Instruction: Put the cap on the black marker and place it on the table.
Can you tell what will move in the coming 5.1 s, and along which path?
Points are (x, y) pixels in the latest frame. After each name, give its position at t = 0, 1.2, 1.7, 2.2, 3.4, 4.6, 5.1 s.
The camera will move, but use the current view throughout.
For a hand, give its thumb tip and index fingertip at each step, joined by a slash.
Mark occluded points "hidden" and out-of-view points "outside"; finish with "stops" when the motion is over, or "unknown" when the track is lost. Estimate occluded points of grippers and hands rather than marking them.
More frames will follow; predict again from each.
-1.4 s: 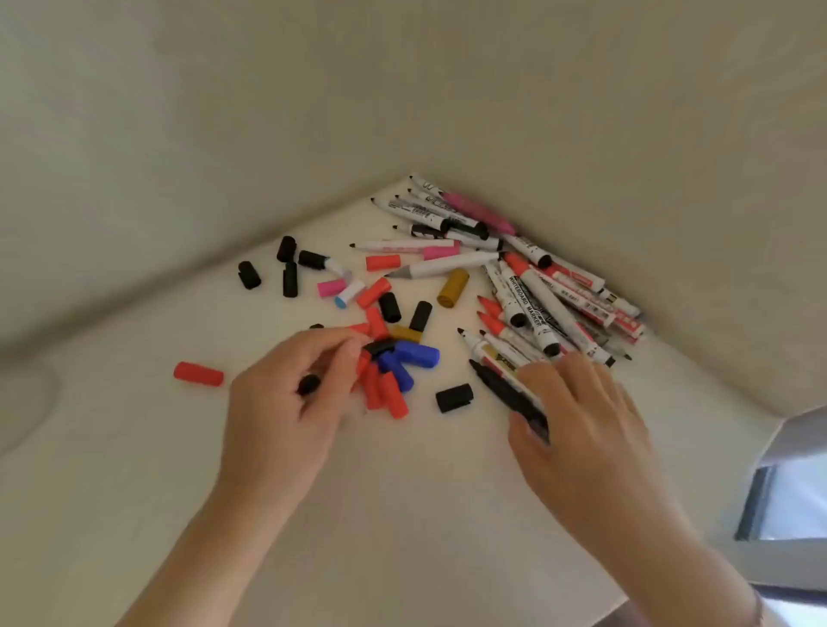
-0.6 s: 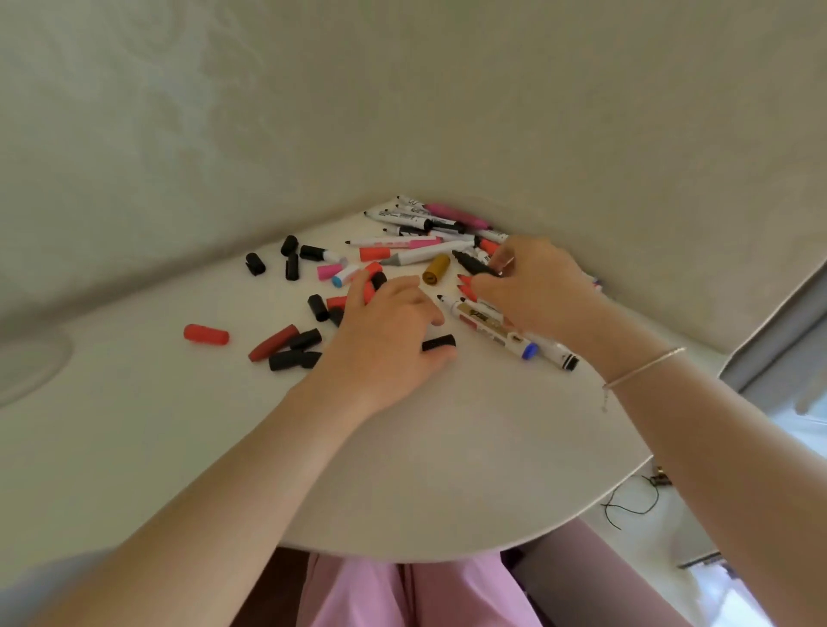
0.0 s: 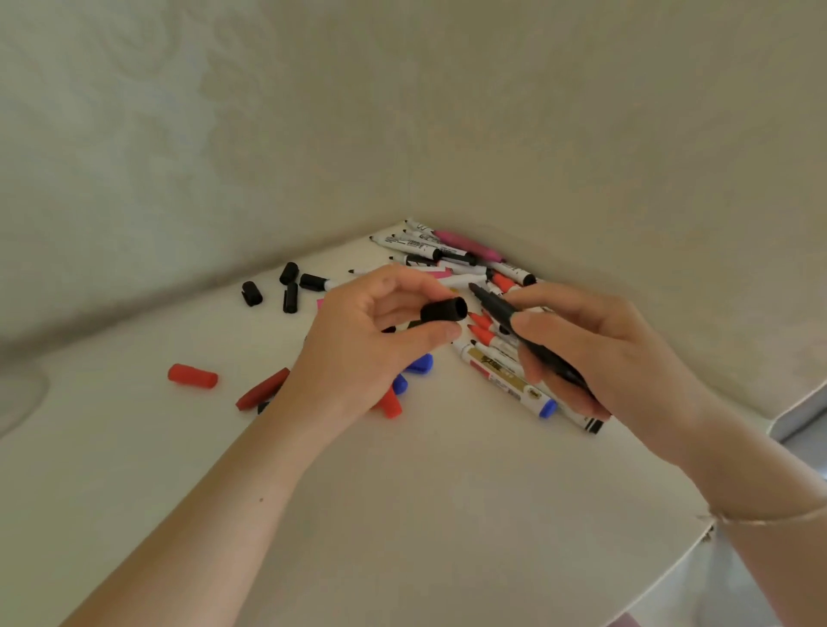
black marker: (532, 341) (475, 316) (471, 307) (456, 337) (483, 334) (491, 318) (478, 293)
wide black cap: (443, 310) (400, 292) (401, 272) (396, 277) (402, 340) (447, 381) (447, 381)
black marker cap: (413, 321) (413, 321) (413, 321) (413, 321) (413, 321) (421, 314) (420, 260)
left hand: (456, 333)/(451, 300) (464, 298)/(443, 320) (452, 250)/(436, 294) (433, 279)/(425, 274) (407, 344)/(404, 326) (426, 311)/(429, 305) (431, 255)/(436, 233)
right hand: (513, 312)/(489, 311) (456, 327)/(461, 327) (441, 312)/(447, 315) (428, 304)/(424, 298) (462, 301)/(452, 300) (477, 310)/(466, 283) (476, 304)/(457, 268)

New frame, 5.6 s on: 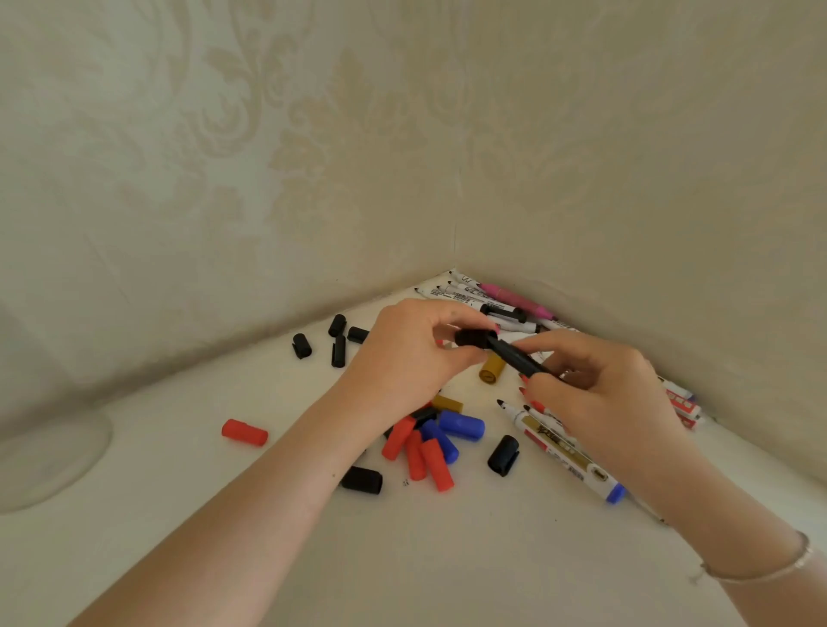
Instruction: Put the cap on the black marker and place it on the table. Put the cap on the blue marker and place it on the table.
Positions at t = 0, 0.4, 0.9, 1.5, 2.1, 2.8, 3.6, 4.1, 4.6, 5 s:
black marker: (530, 367) (518, 365) (508, 343) (474, 350) (279, 362) (243, 359) stops
black marker cap: (474, 339) (451, 336) (450, 308) (439, 310) hidden hidden (215, 369) stops
white dual-tip blue marker: (480, 344) (480, 344) (480, 344) (480, 344) (480, 344) (450, 348) (443, 259) (471, 238) (471, 225) (430, 291)
white cap with blue end: hidden hidden hidden hidden (392, 366) (392, 366) (398, 358) (405, 310) (391, 289) (357, 253)
left hand: (488, 350)/(508, 322) (472, 363)/(482, 356) (496, 302)/(475, 335) (468, 325)/(462, 323) (303, 371)/(309, 356) (350, 330)/(355, 327) (402, 366)/(402, 353) (398, 326)/(408, 311) (384, 303)/(400, 289) (349, 256)/(371, 251)
right hand: (523, 375)/(503, 349) (500, 379)/(492, 355) (484, 352)/(475, 335) (466, 363)/(462, 342) (504, 393)/(511, 357) (475, 350)/(459, 314) (430, 265)/(420, 261) (454, 238)/(457, 230) (449, 233)/(446, 212) (429, 300)/(414, 282)

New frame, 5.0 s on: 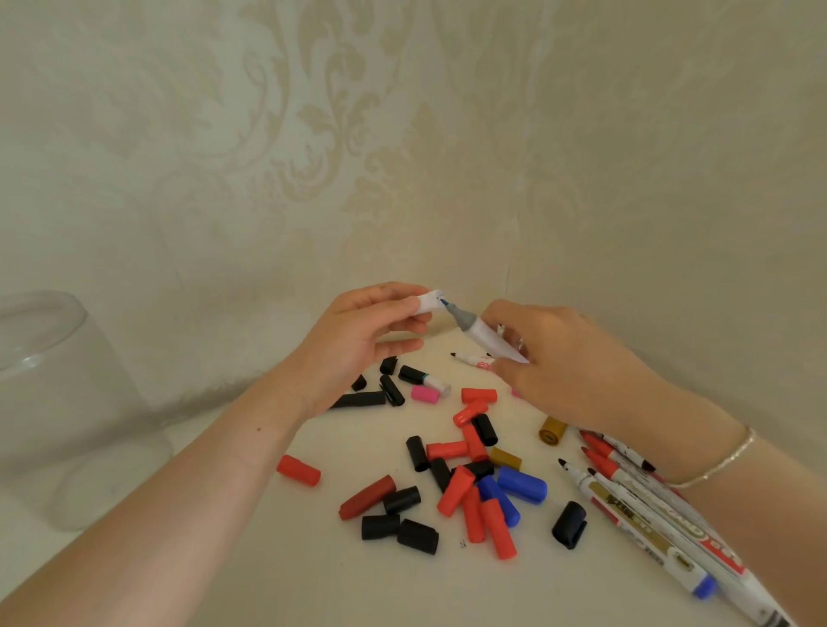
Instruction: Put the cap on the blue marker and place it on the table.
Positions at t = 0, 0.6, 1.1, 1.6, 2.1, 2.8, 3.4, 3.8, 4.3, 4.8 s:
white dual-tip blue marker: (491, 339) (485, 342) (471, 346) (471, 341) (522, 307) (551, 266) (543, 294) (547, 302) (543, 301) (466, 312)
white cap with blue end: (428, 301) (429, 335) (430, 342) (438, 338) (543, 257) (607, 215) (608, 268) (618, 291) (613, 286) (526, 291)
white cap with blue end: (435, 384) (435, 384) (435, 384) (435, 384) (442, 382) (475, 354) (474, 322) (462, 317) (465, 321) (411, 331)
left hand: (418, 303)/(440, 299) (442, 341)/(448, 333) (456, 343)/(449, 350) (435, 296)/(442, 331) (445, 379)/(458, 374) (500, 349)/(491, 324) (481, 311)/(492, 322) (482, 292)/(485, 321) (483, 305)/(486, 325) (431, 329)/(438, 319)
right hand: (497, 351)/(481, 332) (502, 347)/(472, 336) (495, 345)/(467, 346) (493, 343)/(470, 343) (502, 295)/(516, 295) (541, 246)/(549, 248) (496, 286)/(518, 291) (503, 285)/(495, 307) (501, 295)/(493, 309) (441, 296)/(460, 310)

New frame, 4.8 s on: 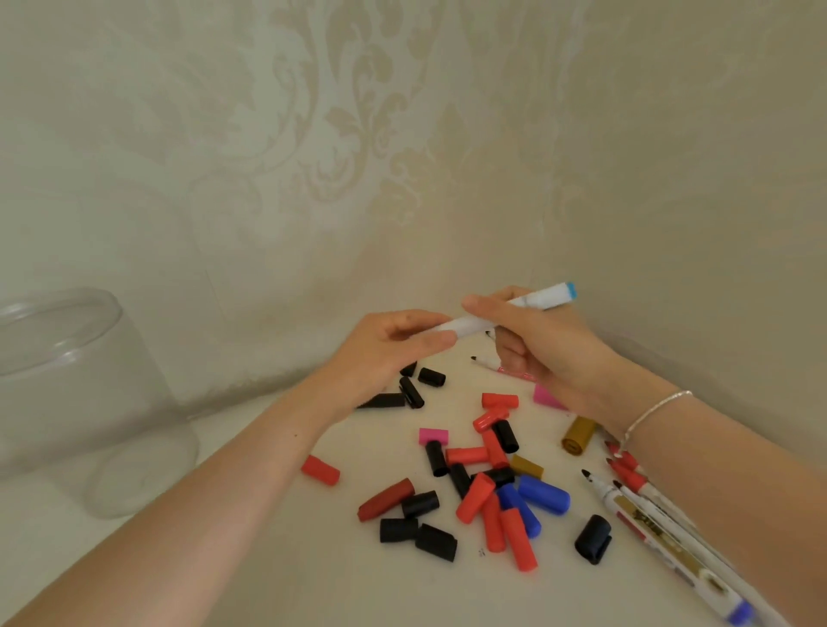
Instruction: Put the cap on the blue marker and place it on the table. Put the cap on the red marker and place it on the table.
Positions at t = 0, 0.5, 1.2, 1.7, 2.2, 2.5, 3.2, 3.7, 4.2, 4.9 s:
white dual-tip blue marker: (488, 317) (349, 375) (394, 385) (334, 394) stops
white cap with blue end: (552, 296) (391, 371) (405, 391) stops
white cap with blue end: (433, 335) hidden hidden (296, 396) stops
white marker with red tip: hidden hidden hidden (693, 529) (693, 529) (684, 523) (586, 325) (581, 324) (560, 323) (554, 318)
red marker cap: (491, 418) (491, 418) (491, 418) (497, 412) (559, 390) (596, 393) (535, 324) (512, 312) (499, 324) hidden
left hand: (453, 333)/(460, 323) (310, 372)/(319, 373) (407, 365)/(420, 358) (498, 414)/(496, 406) (559, 390)/(552, 380) (598, 399)/(601, 393) (534, 342)/(537, 319) (509, 327)/(519, 303) (517, 319)/(516, 326) (532, 289)/(521, 324)
right hand: (464, 299)/(483, 314) (470, 375)/(457, 366) (538, 376)/(511, 372) (674, 372)/(629, 372) (692, 496)/(689, 492) (672, 484)/(679, 485) (577, 327)/(575, 331) (568, 328)/(569, 329) (523, 332)/(514, 315) (512, 325)/(522, 323)

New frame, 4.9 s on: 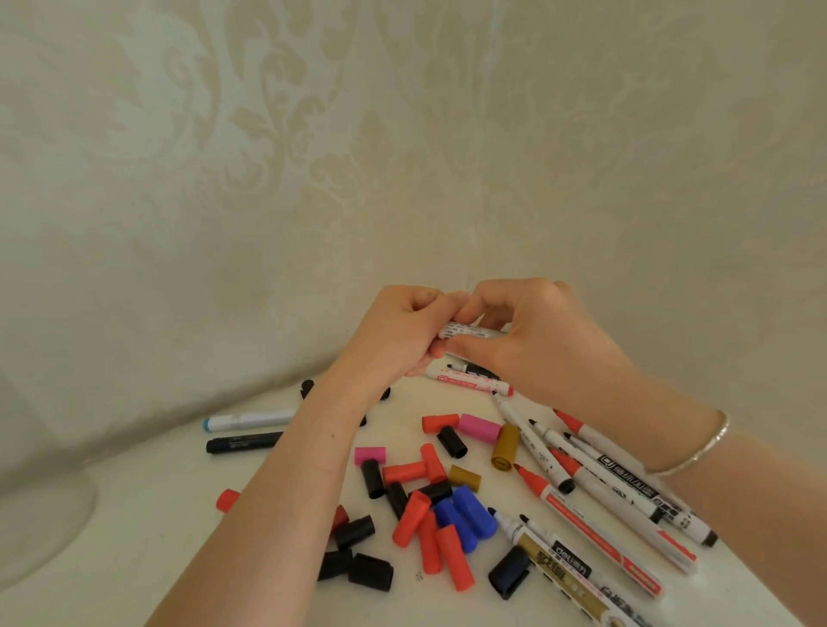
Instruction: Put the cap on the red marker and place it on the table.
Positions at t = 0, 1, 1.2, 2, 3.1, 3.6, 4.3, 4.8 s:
white marker with red tip: (470, 332) (316, 518) stops
white marker with red tip: (588, 530) (590, 525) (578, 467) (520, 348) (495, 334) (472, 340) (486, 333) (284, 433)
red marker cap: (441, 423) (441, 423) (441, 423) (446, 351) (423, 293) (421, 326) (433, 334) (207, 420)
left hand: (460, 298)/(449, 334) (316, 412)/(316, 399) (400, 390)/(410, 384) (446, 365)/(451, 349) (428, 288)/(429, 289) (446, 299)/(430, 332) (459, 313)/(466, 335) (247, 432)/(250, 417)
right hand: (439, 336)/(449, 334) (569, 515)/(547, 476) (542, 454)/(571, 460) (497, 333)/(476, 325) (484, 328)/(453, 312) (453, 342)/(438, 329) (455, 342)/(464, 320) (550, 393)/(531, 394)

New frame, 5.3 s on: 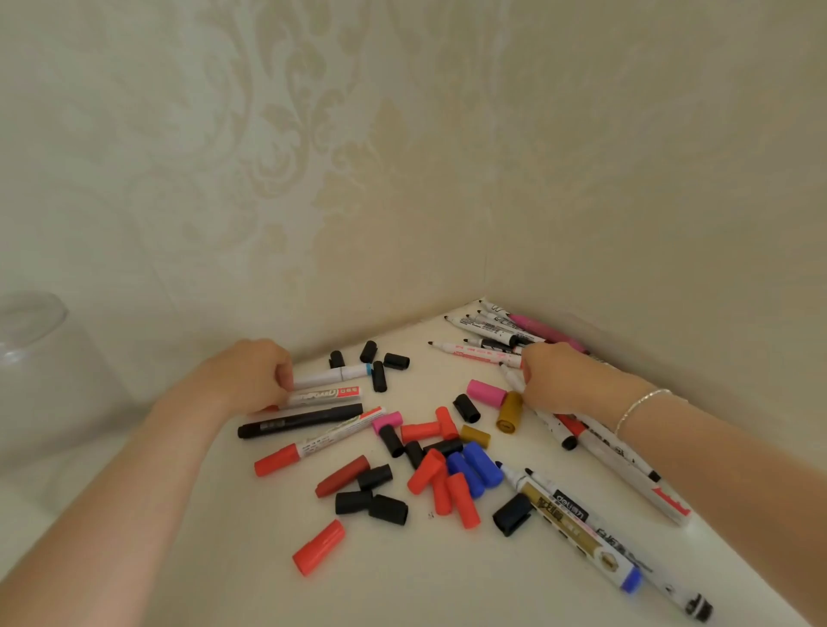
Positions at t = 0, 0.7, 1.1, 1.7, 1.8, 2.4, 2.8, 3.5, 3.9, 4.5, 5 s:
white marker with red tip: (320, 396) (296, 399) stops
red marker cap: (249, 390) (249, 414) (249, 414) (249, 414) (249, 414) (249, 414) (249, 414) (249, 414) (249, 414) (249, 414) hidden
white marker with black tip: (530, 398) (491, 324) (481, 318) (446, 335) (445, 336) (459, 329) (459, 335) (446, 322) (437, 332) (315, 382) (331, 384)
short black cap: (467, 408) (469, 415) (446, 365) (402, 315) (399, 316) (403, 322) (416, 322) (408, 330) (403, 335) hidden hidden
left hand: (282, 397)/(290, 392) (488, 399)/(461, 400) (460, 347)/(446, 346) (404, 307)/(407, 313) (402, 307)/(404, 311) (402, 308)/(403, 313) (415, 310)/(419, 313) (431, 295)/(437, 313) (432, 320)/(428, 332) (284, 382)/(310, 368) (309, 365)/(325, 364)
right hand: (519, 378)/(530, 381) (481, 323)/(491, 315) (480, 319)/(478, 314) (443, 334)/(424, 323) (444, 334)/(423, 323) (461, 330)/(443, 322) (461, 335)/(445, 328) (429, 318)/(428, 321) (416, 341)/(436, 328) (460, 342)/(449, 320) (479, 367)/(462, 362)

